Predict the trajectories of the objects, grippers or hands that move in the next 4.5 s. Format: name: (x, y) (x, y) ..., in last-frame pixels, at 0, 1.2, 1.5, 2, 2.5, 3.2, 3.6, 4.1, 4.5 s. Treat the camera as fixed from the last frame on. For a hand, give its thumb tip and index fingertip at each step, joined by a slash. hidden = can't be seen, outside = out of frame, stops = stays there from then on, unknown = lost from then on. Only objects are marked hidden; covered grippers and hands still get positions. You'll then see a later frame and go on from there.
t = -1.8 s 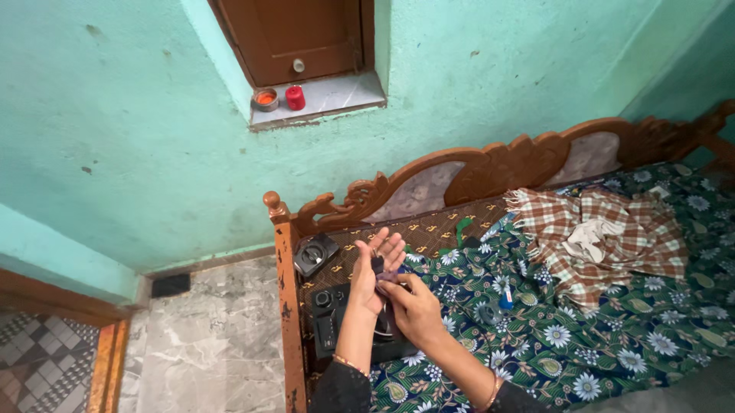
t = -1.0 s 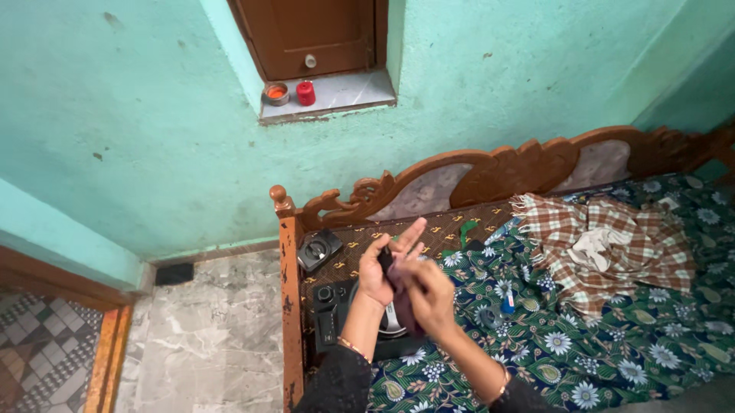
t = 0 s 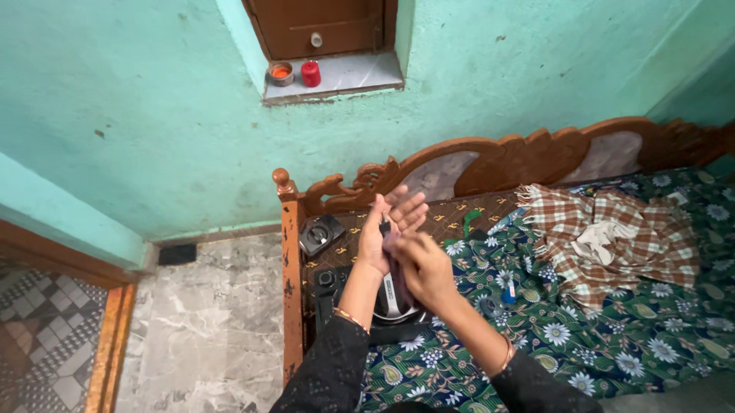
purple cleaning cloth: (396, 266) (381, 266) (380, 287) (374, 281) (405, 280) (397, 308) (396, 310) (436, 342) (414, 312)
black power cord with plug: (386, 233) (379, 270) (379, 267) (368, 247) (385, 248) (381, 248) (381, 244) (387, 279) (345, 255)
left hand: (377, 195)/(404, 189) (363, 230)/(405, 233) (348, 227)/(400, 224) (357, 209)/(372, 195) (367, 212)/(391, 197) (358, 192)/(378, 185) (335, 219)/(338, 190) (383, 268)/(370, 247) (331, 237)/(347, 238)
right hand: (399, 249)/(392, 238) (383, 275)/(379, 263) (380, 298)/(378, 287) (378, 282)/(375, 271) (410, 248)/(412, 234) (388, 274)/(390, 252) (384, 269)/(384, 260) (390, 302)/(384, 293) (393, 274)/(387, 254)

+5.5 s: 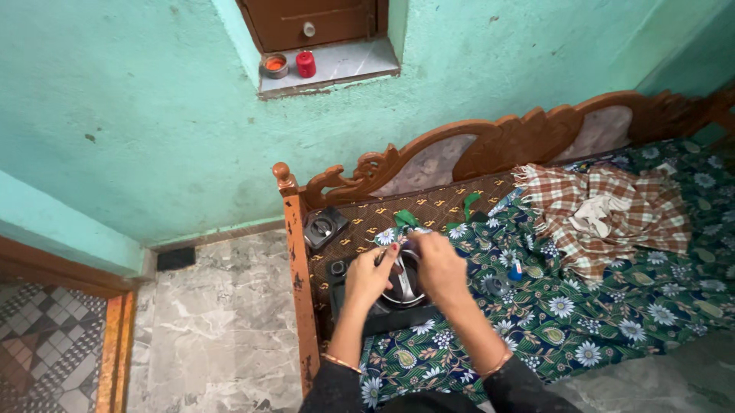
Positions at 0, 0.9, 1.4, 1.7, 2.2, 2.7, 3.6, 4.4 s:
purple cleaning cloth: (418, 239) (476, 283) (473, 302) (473, 308) (447, 333) (495, 346) (386, 276) (361, 281)
black power cord with plug: (388, 252) (477, 235) (451, 246) (469, 230) (499, 267) (439, 230) stops
left hand: (394, 247)/(394, 256) (332, 228)/(338, 233) (472, 253)/(462, 247) (486, 235)/(485, 243) (513, 253)/(514, 255) (504, 262)/(461, 252) (344, 312)/(333, 307) (355, 316)/(336, 303)
right hand: (422, 251)/(416, 239) (478, 255)/(478, 244) (466, 268)/(467, 259) (471, 281)/(468, 269) (450, 310)/(448, 298) (485, 315)/(485, 305) (386, 268)/(390, 257) (362, 294)/(350, 291)

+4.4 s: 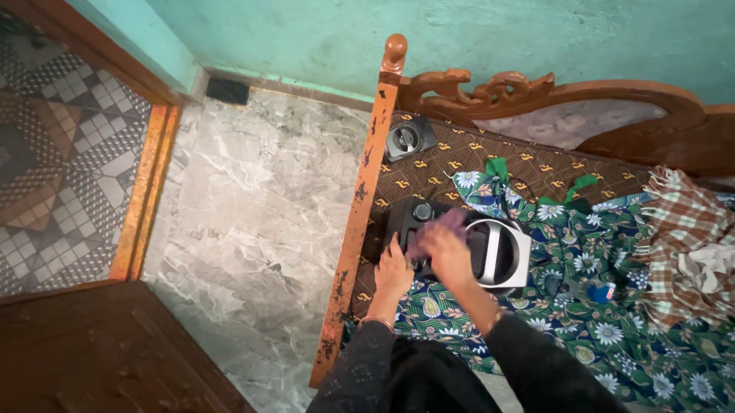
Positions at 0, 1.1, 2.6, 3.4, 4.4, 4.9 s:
purple cleaning cloth: (440, 232) (423, 205) (429, 225) (430, 207) (427, 264) (433, 243)
left hand: (409, 256)/(393, 232) (413, 255)/(397, 233) (411, 256)/(393, 239) (409, 256)/(392, 240) (396, 239)/(396, 240) (387, 235)/(399, 234)
right hand: (435, 247)/(423, 237) (404, 219)/(399, 207) (431, 236)/(439, 215) (409, 218)/(405, 217) (427, 284)/(417, 275) (419, 261)/(415, 239)

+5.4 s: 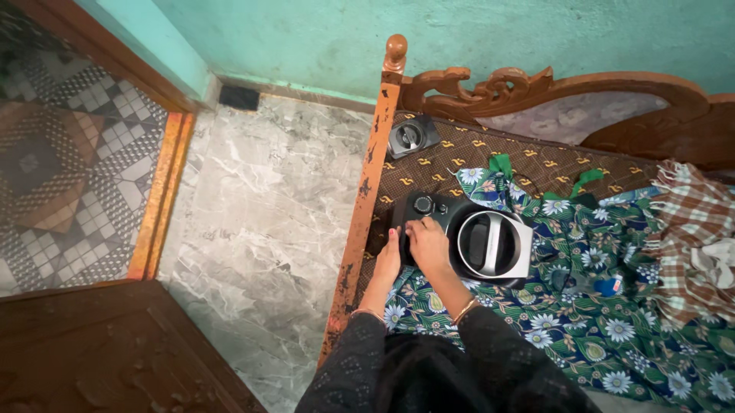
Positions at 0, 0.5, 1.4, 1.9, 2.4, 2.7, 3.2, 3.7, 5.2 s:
purple cleaning cloth: (423, 232) (423, 228) (423, 262) (434, 211) (432, 217) (436, 267) (463, 196) (454, 191) (454, 266)
left hand: (392, 230)/(399, 228) (396, 232)/(401, 229) (393, 230)/(398, 225) (408, 224)/(395, 213) (410, 228)/(391, 215) (405, 228)/(389, 217) (408, 226)/(389, 215) (408, 226)/(390, 214) (404, 220)/(386, 210)
right hand: (411, 229)/(412, 225) (414, 230)/(414, 226) (424, 262)/(417, 250) (436, 236)/(431, 210) (437, 242)/(430, 215) (439, 296)/(421, 269) (457, 216)/(463, 193) (452, 209)/(457, 185) (460, 284)/(452, 265)

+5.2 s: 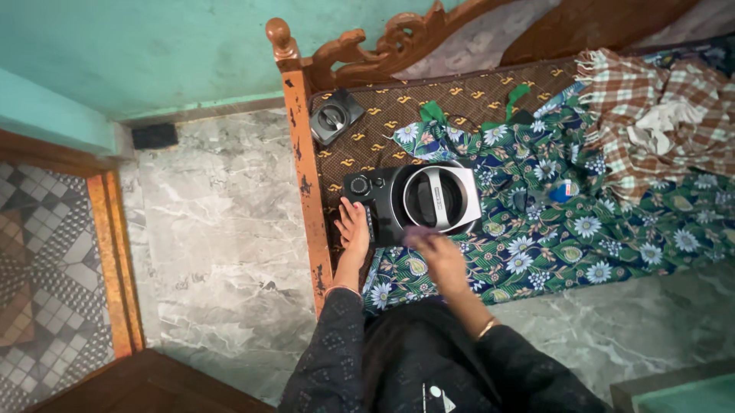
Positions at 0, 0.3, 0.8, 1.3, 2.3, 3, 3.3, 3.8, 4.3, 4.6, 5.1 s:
purple cleaning cloth: (418, 236) (411, 236) (475, 233) (464, 239) (429, 261) (443, 260) (461, 252) (362, 279) (389, 257) (325, 244) (320, 247)
left hand: (360, 205)/(342, 200) (359, 205)/(340, 200) (361, 209)/(341, 202) (384, 215)/(348, 201) (389, 223)/(366, 206) (392, 227)/(368, 208) (389, 225)/(368, 209) (375, 219)/(364, 208) (377, 231)/(369, 215) (378, 230)/(370, 215) (385, 234)/(371, 212)
right hand: (429, 251)/(416, 236) (413, 251)/(407, 235) (479, 240)/(473, 228) (455, 241)/(462, 236) (429, 245)/(430, 233) (457, 254)/(459, 238) (463, 251)/(468, 237) (377, 269)/(387, 259) (388, 256)/(408, 248) (359, 241)/(358, 228) (360, 220)/(350, 199)

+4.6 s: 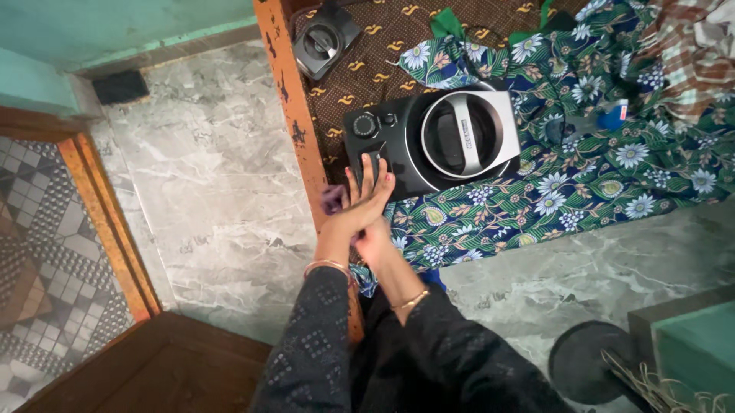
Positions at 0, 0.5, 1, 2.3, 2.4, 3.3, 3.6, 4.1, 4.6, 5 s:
purple cleaning cloth: (333, 201) (328, 207) (453, 199) (409, 206) (405, 207) (479, 193) (494, 121) (477, 103) (508, 156) hidden
left hand: (392, 181)/(382, 163) (401, 186)/(382, 160) (399, 182)/(382, 159) (397, 183)/(381, 158) (396, 183)/(380, 158) (401, 182)/(385, 160) (412, 179)/(382, 149) (452, 161)/(424, 119) (448, 165)/(422, 127) (445, 170)/(420, 131)
right hand: (372, 195)/(369, 179) (370, 171)/(356, 147) (475, 175)/(471, 170) (392, 204)/(373, 216) (417, 200)/(399, 213) (482, 204)/(490, 187) (494, 152)/(516, 109) (491, 88)/(488, 78) (491, 133)/(471, 143) (477, 142)/(458, 151)

